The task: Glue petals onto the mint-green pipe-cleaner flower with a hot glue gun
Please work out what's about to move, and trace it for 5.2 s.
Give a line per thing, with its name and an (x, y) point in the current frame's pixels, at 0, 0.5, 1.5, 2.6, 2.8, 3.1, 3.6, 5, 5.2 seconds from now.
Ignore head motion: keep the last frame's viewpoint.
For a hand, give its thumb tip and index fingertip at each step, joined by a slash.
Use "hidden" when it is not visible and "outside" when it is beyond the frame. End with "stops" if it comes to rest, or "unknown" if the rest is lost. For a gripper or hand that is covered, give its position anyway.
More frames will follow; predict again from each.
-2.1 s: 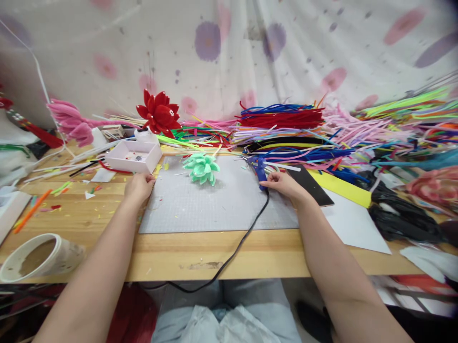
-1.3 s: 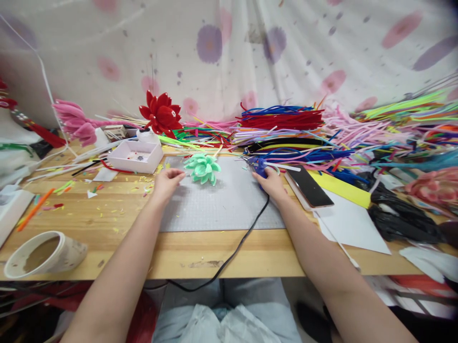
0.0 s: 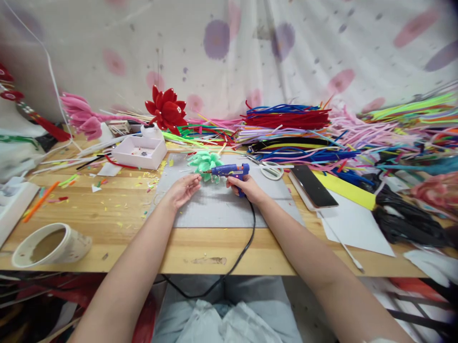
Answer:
blue hot glue gun: (233, 171) (232, 173) (230, 174) (230, 174) (230, 173) (230, 174) (230, 173) (268, 153) (258, 160)
right hand: (228, 178)/(228, 186) (225, 180)/(229, 186) (225, 180)/(230, 187) (224, 180)/(229, 187) (224, 180)/(229, 187) (224, 181)/(229, 186) (224, 181)/(229, 186) (263, 156)/(258, 164) (252, 164)/(254, 170)

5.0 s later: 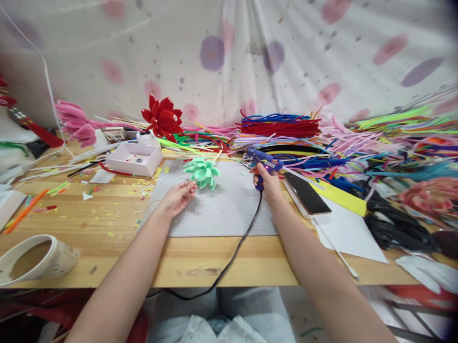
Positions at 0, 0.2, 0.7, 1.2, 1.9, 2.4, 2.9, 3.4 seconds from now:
blue hot glue gun: (263, 161) (253, 167) (251, 171) stops
left hand: (196, 183)/(195, 183) (194, 183)/(194, 183) (193, 181)/(192, 181) (197, 167)/(194, 167) (208, 164)/(205, 170) stops
right hand: (258, 164)/(253, 172) (247, 171)/(249, 177) (248, 182)/(258, 178) (224, 175)/(223, 172) (212, 168)/(206, 161) stops

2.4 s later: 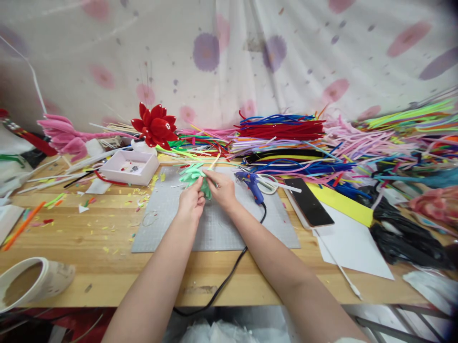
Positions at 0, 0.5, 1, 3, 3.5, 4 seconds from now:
left hand: (204, 173)/(199, 184) (204, 174)/(199, 182) (203, 173)/(200, 181) (144, 195)/(144, 195) (135, 192)/(137, 189) (141, 194)/(140, 193)
right hand: (207, 178)/(200, 171) (207, 179)/(199, 172) (208, 179)/(199, 172) (239, 201)/(239, 206) (258, 198)/(270, 209) (255, 188)/(266, 191)

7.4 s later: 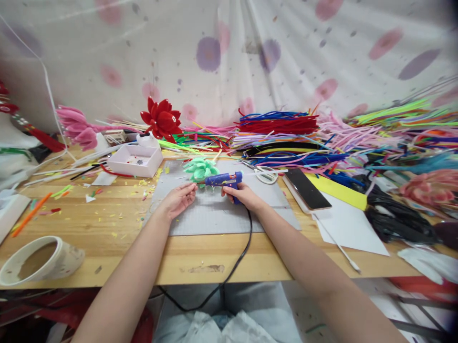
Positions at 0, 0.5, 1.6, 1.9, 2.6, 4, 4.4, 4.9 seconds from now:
blue hot glue gun: (226, 180) (227, 179) (226, 180) (225, 181) (225, 180) (248, 169) stops
left hand: (195, 187)/(196, 185) (196, 187)/(197, 184) (196, 185)/(196, 186) (196, 185)/(196, 187) (196, 185)/(196, 187) (191, 179)/(190, 180) (187, 173)/(187, 173) (194, 168)/(192, 173)
right hand: (223, 188)/(223, 194) (224, 186)/(226, 194) (222, 188)/(226, 194) (222, 188)/(226, 194) (222, 187)/(227, 195) (243, 174)/(247, 176) (248, 186)/(258, 185) (204, 167)/(200, 164)

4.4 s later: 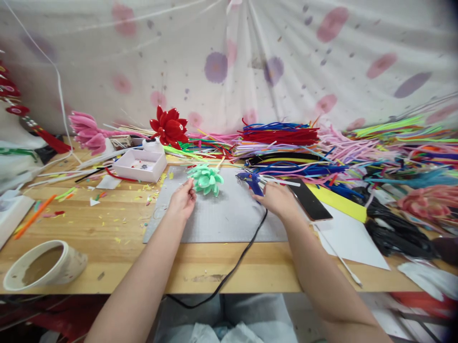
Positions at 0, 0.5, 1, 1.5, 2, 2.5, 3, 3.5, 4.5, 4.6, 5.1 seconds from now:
left hand: (193, 179)/(192, 180) (199, 175)/(197, 179) (201, 175)/(200, 179) (200, 176)/(199, 181) (199, 176)/(198, 181) (199, 176)/(199, 180) (199, 175)/(200, 181) (199, 174)/(200, 181) (192, 174)/(201, 175) (188, 175)/(197, 175) (200, 172)/(201, 174)
right hand: (252, 195)/(261, 194) (209, 174)/(205, 172) (205, 173)/(203, 173) (204, 174)/(201, 174) (203, 174)/(199, 174) (203, 175)/(199, 175) (203, 175)/(200, 175) (203, 175)/(200, 175) (209, 174)/(204, 172) (210, 175)/(203, 172) (218, 177)/(212, 169)

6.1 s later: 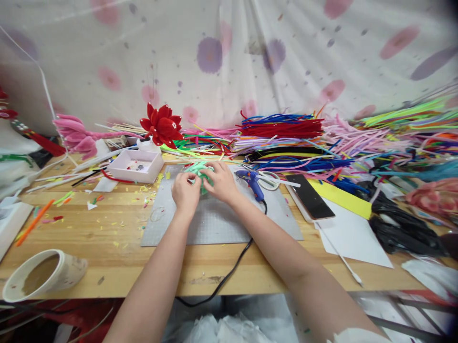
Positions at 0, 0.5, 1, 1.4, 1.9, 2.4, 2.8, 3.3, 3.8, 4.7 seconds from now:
blue hot glue gun: (251, 178) (251, 178) (251, 178) (251, 178) (251, 178) (251, 178) (251, 178) (251, 179) (256, 173) (243, 191)
right hand: (205, 179)/(199, 172) (211, 175)/(207, 168) (234, 192)/(230, 190) (241, 193)/(243, 200) (251, 193)/(260, 204) (255, 185)/(262, 186) (252, 187)/(257, 183) (245, 186)/(251, 183) (250, 180)/(251, 179) (238, 193)/(238, 202)

